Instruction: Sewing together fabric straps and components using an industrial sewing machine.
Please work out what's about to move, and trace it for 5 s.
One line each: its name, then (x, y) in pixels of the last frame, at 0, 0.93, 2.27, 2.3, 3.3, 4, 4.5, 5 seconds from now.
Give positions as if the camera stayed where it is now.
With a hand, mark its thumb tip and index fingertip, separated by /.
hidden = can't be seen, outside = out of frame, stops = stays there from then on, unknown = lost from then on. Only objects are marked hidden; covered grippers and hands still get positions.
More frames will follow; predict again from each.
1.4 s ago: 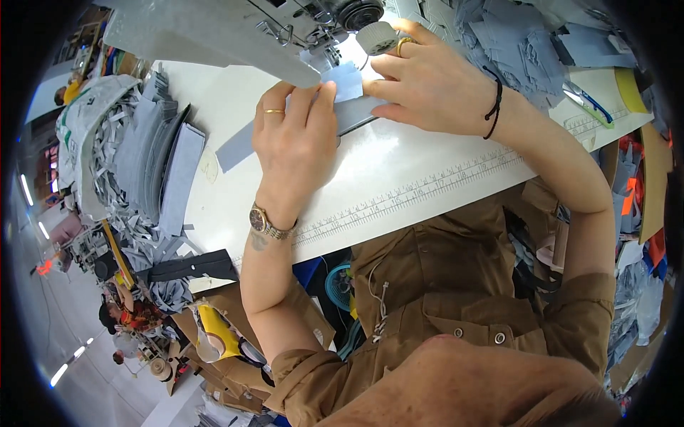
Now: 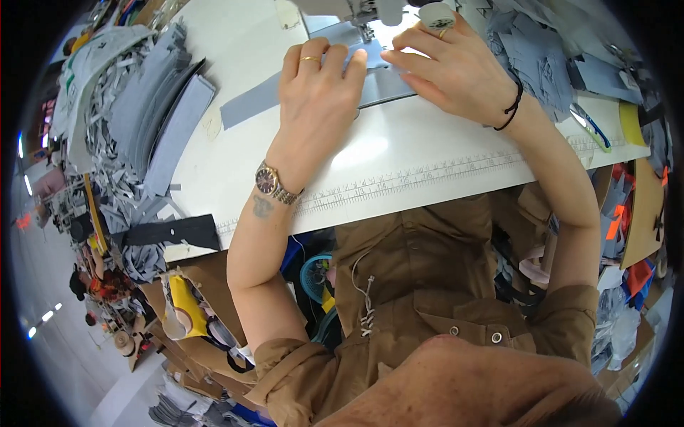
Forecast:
grey fabric strip: (276, 94) (272, 95) (242, 99) (242, 99) (242, 99) (242, 99) (242, 99) hidden
long black webbing strap: (166, 232) (151, 244) (210, 161) (209, 161) (231, 138) (231, 136) (237, 131) (208, 159)
grey fabric strip: (180, 130) (180, 130) (180, 130) (180, 130) (180, 130) (164, 152) (158, 176) (265, 101)
left hand: (347, 75)/(359, 55) (208, 233)/(199, 217) (349, 57)/(333, 60) (350, 58)/(334, 61) (354, 82)/(373, 64) (207, 100)/(201, 91) (198, 91)/(196, 88) (357, 75)/(364, 60)
right hand: (408, 73)/(387, 57) (413, 59)/(392, 45) (404, 82)/(393, 72) (403, 83)/(392, 73) (411, 76)/(383, 52) (424, 76)/(393, 58) (417, 72)/(390, 56) (410, 76)/(391, 63)

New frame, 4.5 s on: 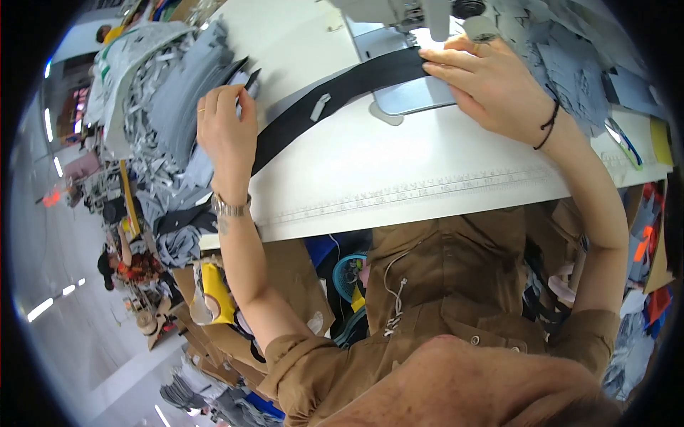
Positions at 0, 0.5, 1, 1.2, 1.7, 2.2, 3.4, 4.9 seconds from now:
long black webbing strap: (283, 130) (251, 158) (256, 155) (258, 154) (256, 156) (255, 156) (253, 142) (300, 207)
grey fabric strip: (200, 168) (311, 100) (316, 99) (318, 100) (309, 100) (307, 105) (309, 81) (313, 67)
left hand: (242, 89)/(241, 85) (401, 81)/(409, 67) (402, 76)/(416, 64) (402, 76)/(417, 62) (409, 82)/(417, 64) (403, 77)/(416, 63) (394, 70)/(408, 56) (168, 132)/(187, 103)
right hand: (459, 81)/(433, 63) (453, 85)/(434, 70) (449, 93)/(447, 83) (452, 90)/(446, 79) (459, 82)/(454, 69) (445, 83)/(428, 68) (449, 79)/(426, 58) (361, 283)/(376, 265)

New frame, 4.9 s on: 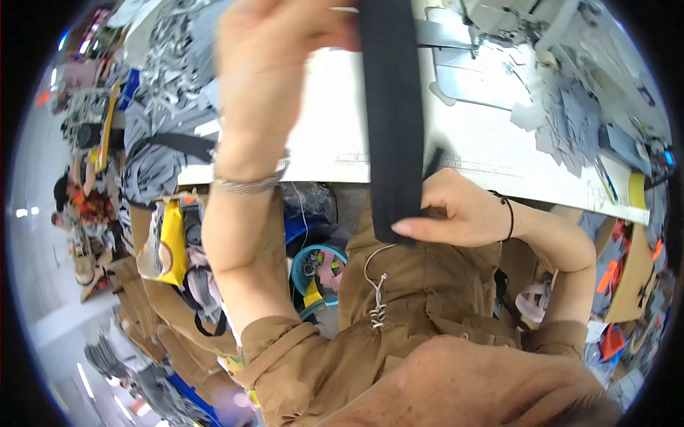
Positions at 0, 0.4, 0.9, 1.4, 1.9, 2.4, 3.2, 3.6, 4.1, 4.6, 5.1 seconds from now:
grey fabric strip: hidden hidden (448, 112) (419, 63) (427, 63) hidden hidden hidden hidden hidden (442, 52)
long black webbing strap: (393, 117) (241, 64) (307, 112) (300, 102) (283, 106) (296, 91) (306, 91) (305, 92) (306, 91) (301, 91) (255, 98)
left hand: outside (204, 32)/(210, 27) (431, 98)/(435, 91) (390, 101)/(391, 94) (419, 96)/(419, 88) (439, 66)/(450, 58) (440, 79)/(464, 71) (444, 77)/(467, 68) (442, 80)/(467, 75) (444, 79)/(465, 74) (401, 81)/(407, 74)
right hand: (390, 234)/(400, 224) (344, 83)/(335, 63) (477, 173)/(450, 150) (452, 119)/(436, 96) (460, 120)/(453, 89) (464, 113)/(468, 92) (480, 99)/(473, 84) (482, 98)/(474, 84) (488, 99)/(482, 82) (489, 100)/(476, 80) (501, 94)/(485, 76)

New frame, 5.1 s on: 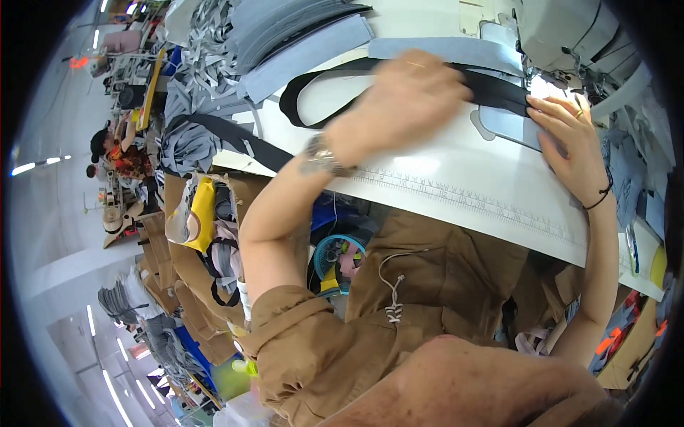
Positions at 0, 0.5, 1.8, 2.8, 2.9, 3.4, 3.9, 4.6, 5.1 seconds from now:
long black webbing strap: (291, 105) (292, 104) (315, 111) (331, 109) (332, 109) (330, 112) (331, 110) (307, 101) (399, 70)
narrow grey strap with buckle: hidden (241, 117) (504, 115) (517, 117) (517, 117) (514, 112) (519, 99) (475, 92) (474, 89)
left hand: (447, 100)/(454, 94) (237, 94)/(236, 96) (481, 121)/(489, 116) (506, 113)/(512, 111) (507, 113)/(512, 111) (503, 107)/(511, 103) (495, 97)/(508, 94) (468, 71)/(481, 66) (398, 34)/(398, 26)
right hand: (548, 132)/(536, 109) (549, 130)/(539, 109) (527, 129)/(521, 119) (527, 127)/(522, 111) (525, 125)/(522, 110) (526, 125)/(522, 109) (528, 128)/(526, 111) (535, 127)/(524, 103) (530, 124)/(523, 99)

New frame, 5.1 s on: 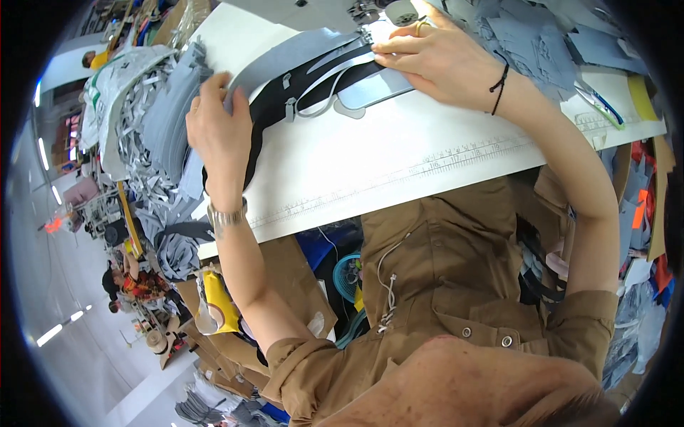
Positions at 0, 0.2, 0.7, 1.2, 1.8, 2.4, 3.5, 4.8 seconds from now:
long black webbing strap: (260, 117) (214, 183) (220, 186) (220, 185) (218, 174) (219, 176) (230, 188) (209, 201)
grey fabric strip: (283, 56) (316, 67) (304, 44) (374, 57) (371, 50) (363, 46) (329, 87) (373, 169)
narrow grey strap with buckle: (329, 81) (346, 66) hidden hidden hidden hidden hidden (344, 185)
left hand: (244, 88)/(239, 82) (309, 111)/(334, 92) (354, 75)/(362, 60) (354, 68)/(370, 54) (356, 63)/(367, 51) (349, 56)/(358, 47) (366, 164)/(368, 155) (347, 87)/(340, 69)
right hand: (401, 68)/(379, 53) (405, 73)/(383, 57) (405, 73)/(389, 61) (407, 74)/(390, 63) (402, 64)/(393, 51) (410, 68)/(386, 50) (386, 28)/(384, 16) (383, 81)/(379, 94)

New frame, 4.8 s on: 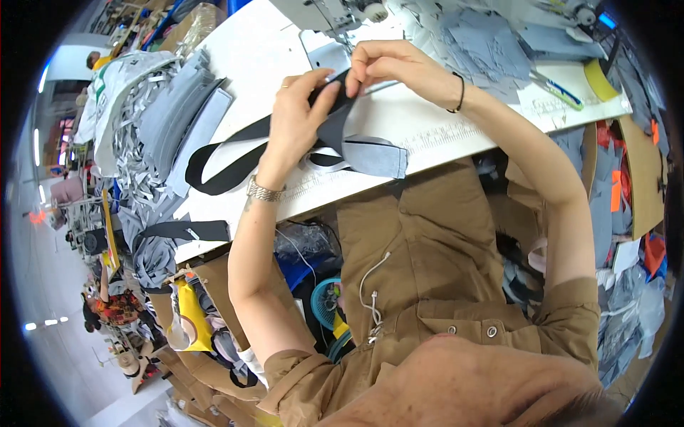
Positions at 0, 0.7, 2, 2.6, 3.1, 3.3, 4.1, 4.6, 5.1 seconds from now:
long black webbing strap: (198, 178) (195, 168) (202, 166) (205, 159) (201, 164) (204, 166) (202, 164) (200, 159) (200, 166)
grey fabric strip: (353, 152) (412, 109) (406, 92) (353, 83) (378, 67) (378, 67) hidden hidden hidden
narrow grey strap with buckle: (326, 168) (326, 168) (326, 168) (326, 168) (324, 102) (343, 89) (286, 90) (283, 74) (281, 69)
left hand: (332, 90)/(327, 77) (353, 89)/(349, 80) (337, 72)/(345, 63) (329, 60)/(332, 51) (328, 85)/(322, 73) (340, 78)/(335, 68) (347, 97)/(355, 84) (342, 77)/(350, 68) (338, 69)/(346, 58)
right hand: (363, 75)/(359, 88) (379, 75)/(370, 73) (381, 60)/(374, 54) (362, 86)/(362, 71) (381, 79)/(368, 65) (375, 73)/(362, 51) (381, 78)/(369, 71) (380, 57)/(372, 53) (378, 50)/(372, 45)

